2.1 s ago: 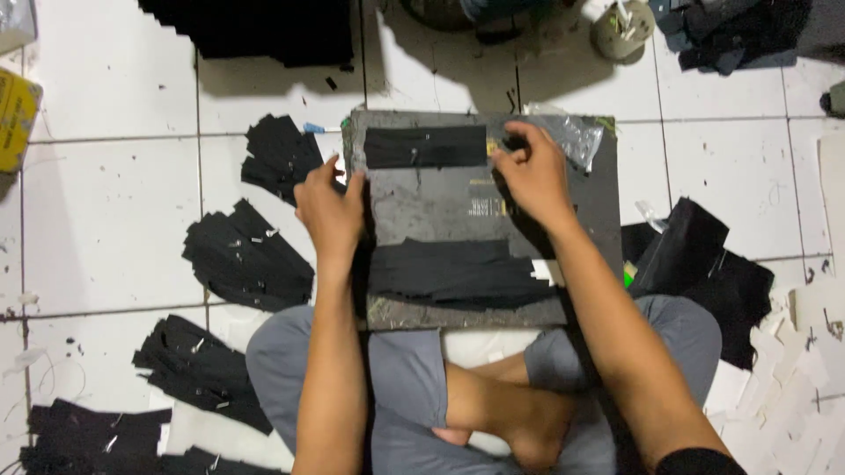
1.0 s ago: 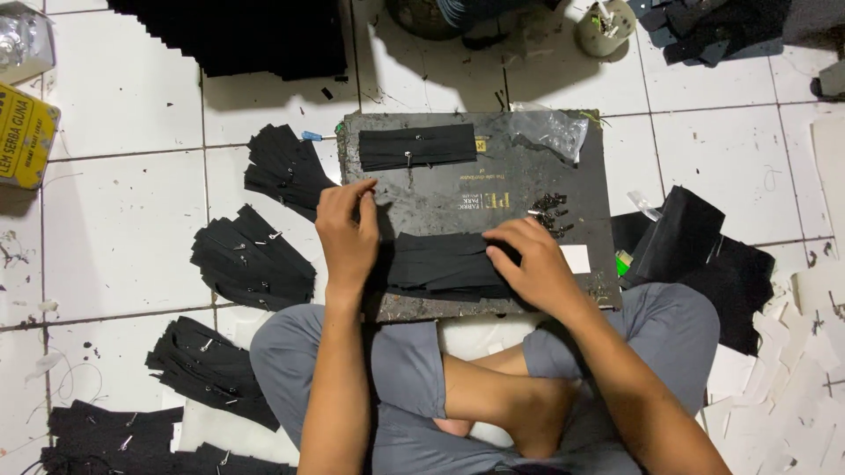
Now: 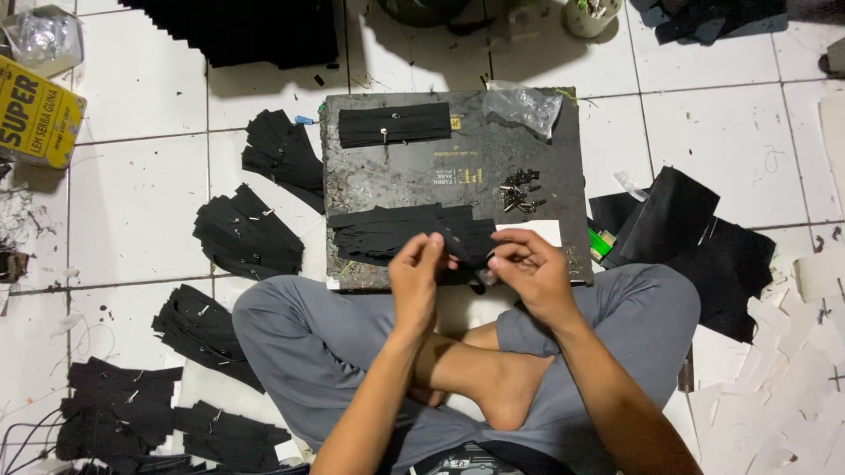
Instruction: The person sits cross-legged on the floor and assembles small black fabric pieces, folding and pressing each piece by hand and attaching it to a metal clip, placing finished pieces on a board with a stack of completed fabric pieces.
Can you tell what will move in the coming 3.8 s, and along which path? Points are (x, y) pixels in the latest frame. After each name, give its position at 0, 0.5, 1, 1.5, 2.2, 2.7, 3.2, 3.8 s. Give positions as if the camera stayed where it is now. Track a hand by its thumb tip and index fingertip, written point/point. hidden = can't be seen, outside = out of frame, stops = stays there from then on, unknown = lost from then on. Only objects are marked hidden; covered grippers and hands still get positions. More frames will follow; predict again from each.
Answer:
black fabric zipper strip: (462, 253) (481, 264) (487, 270) (478, 268) (469, 273) (467, 275) (464, 279) (460, 278)
small metal zipper slider: hidden hidden hidden hidden hidden (515, 206) (509, 224) (503, 226)
left hand: (437, 238)/(445, 242) (472, 260)/(470, 260) (485, 252)/(487, 255) (475, 254)/(476, 252) (466, 257)/(468, 257) (462, 264)/(463, 262) stops
right hand: (493, 263)/(495, 235) (501, 256)/(490, 242) (497, 256)/(494, 253) (487, 250)/(486, 248) (527, 206)/(524, 191) (526, 208)/(525, 201) (517, 227)/(515, 215) (515, 231)/(507, 217)

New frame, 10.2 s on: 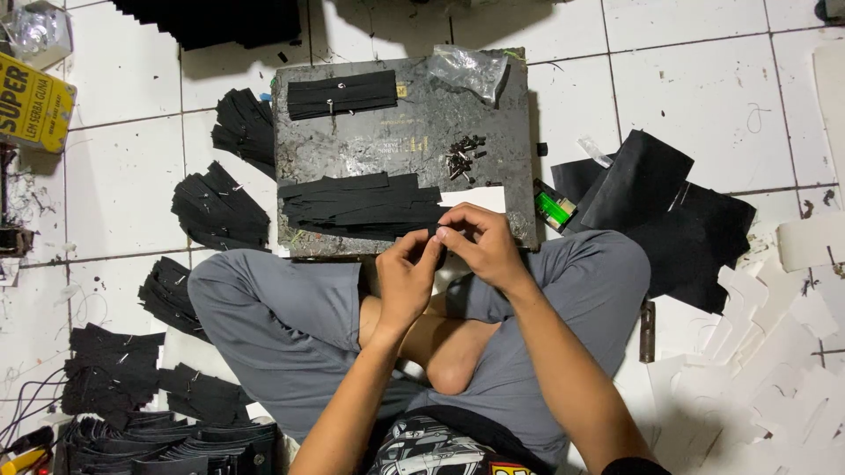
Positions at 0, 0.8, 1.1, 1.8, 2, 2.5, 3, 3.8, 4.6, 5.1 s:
black fabric zipper strip: (437, 251) (438, 249) (438, 246) (442, 249) (443, 250) (434, 244) (421, 239) (419, 240) (412, 237) (413, 235)
left hand: (438, 239)/(441, 236) (437, 238)/(440, 234) (434, 235)/(438, 231) (437, 237)/(440, 234) (435, 238)/(439, 234) (415, 233)/(422, 223) (403, 226)/(407, 225) (412, 230)/(414, 229) (395, 228)/(399, 232) (394, 225)/(400, 230)
right hand: (439, 231)/(440, 229) (439, 229)/(438, 224) (438, 230)/(437, 223) (440, 226)/(438, 227) (443, 224)/(440, 225) (440, 226)/(440, 228) (427, 241)/(421, 235) (429, 243)/(422, 232) (427, 245)/(422, 243) (431, 242)/(425, 242)

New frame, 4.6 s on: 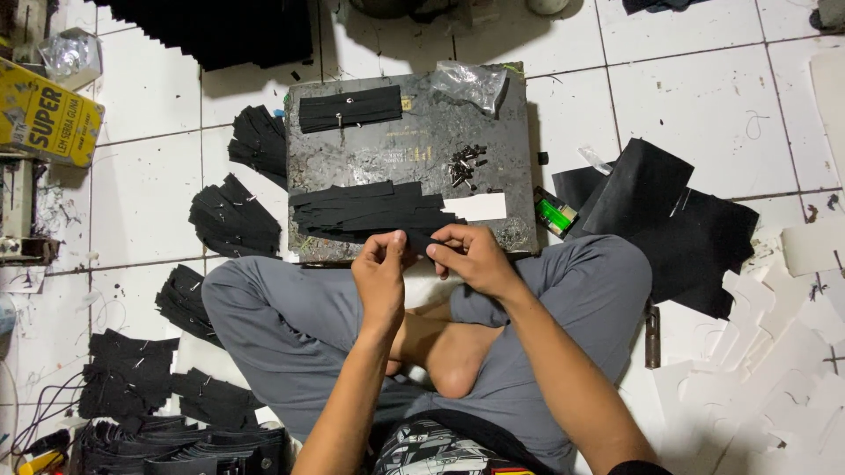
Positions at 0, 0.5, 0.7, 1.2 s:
left hand: (401, 234)/(405, 239) (400, 231)/(406, 236) (420, 240)/(422, 244) (389, 233)/(395, 240)

